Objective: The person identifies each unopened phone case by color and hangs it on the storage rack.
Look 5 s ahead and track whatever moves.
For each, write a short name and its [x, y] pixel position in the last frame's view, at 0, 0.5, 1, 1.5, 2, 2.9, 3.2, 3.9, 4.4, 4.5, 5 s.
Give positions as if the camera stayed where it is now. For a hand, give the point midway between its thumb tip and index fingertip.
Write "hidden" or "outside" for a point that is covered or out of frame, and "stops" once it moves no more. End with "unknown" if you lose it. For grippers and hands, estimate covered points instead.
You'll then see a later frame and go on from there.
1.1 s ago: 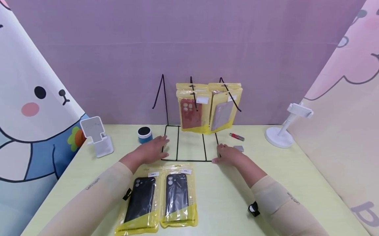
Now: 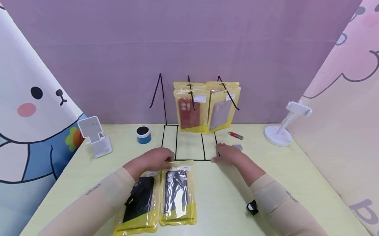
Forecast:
black phone case in yellow pouch: [177, 193] [178, 177] [168, 151] [157, 133] [155, 129] [158, 113] [158, 109] [160, 103] stops
left hand: [167, 165] [171, 150] [154, 131] [139, 113] [141, 110] [144, 94] [144, 90] [146, 86] [138, 93] [137, 98] [145, 137]

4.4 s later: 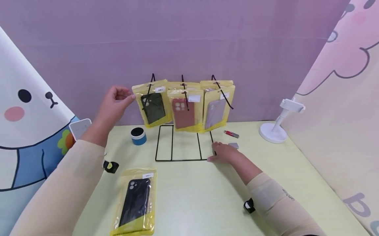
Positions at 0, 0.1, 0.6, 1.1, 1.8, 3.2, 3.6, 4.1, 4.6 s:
black phone case in yellow pouch: [136, 201] [136, 201] [136, 201] [136, 201] [136, 201] [145, 168] [144, 148] [146, 133] [147, 127]
left hand: [130, 94] [129, 99] [139, 139] [136, 163] [132, 173] [134, 147] [130, 125] [133, 110] [135, 106]

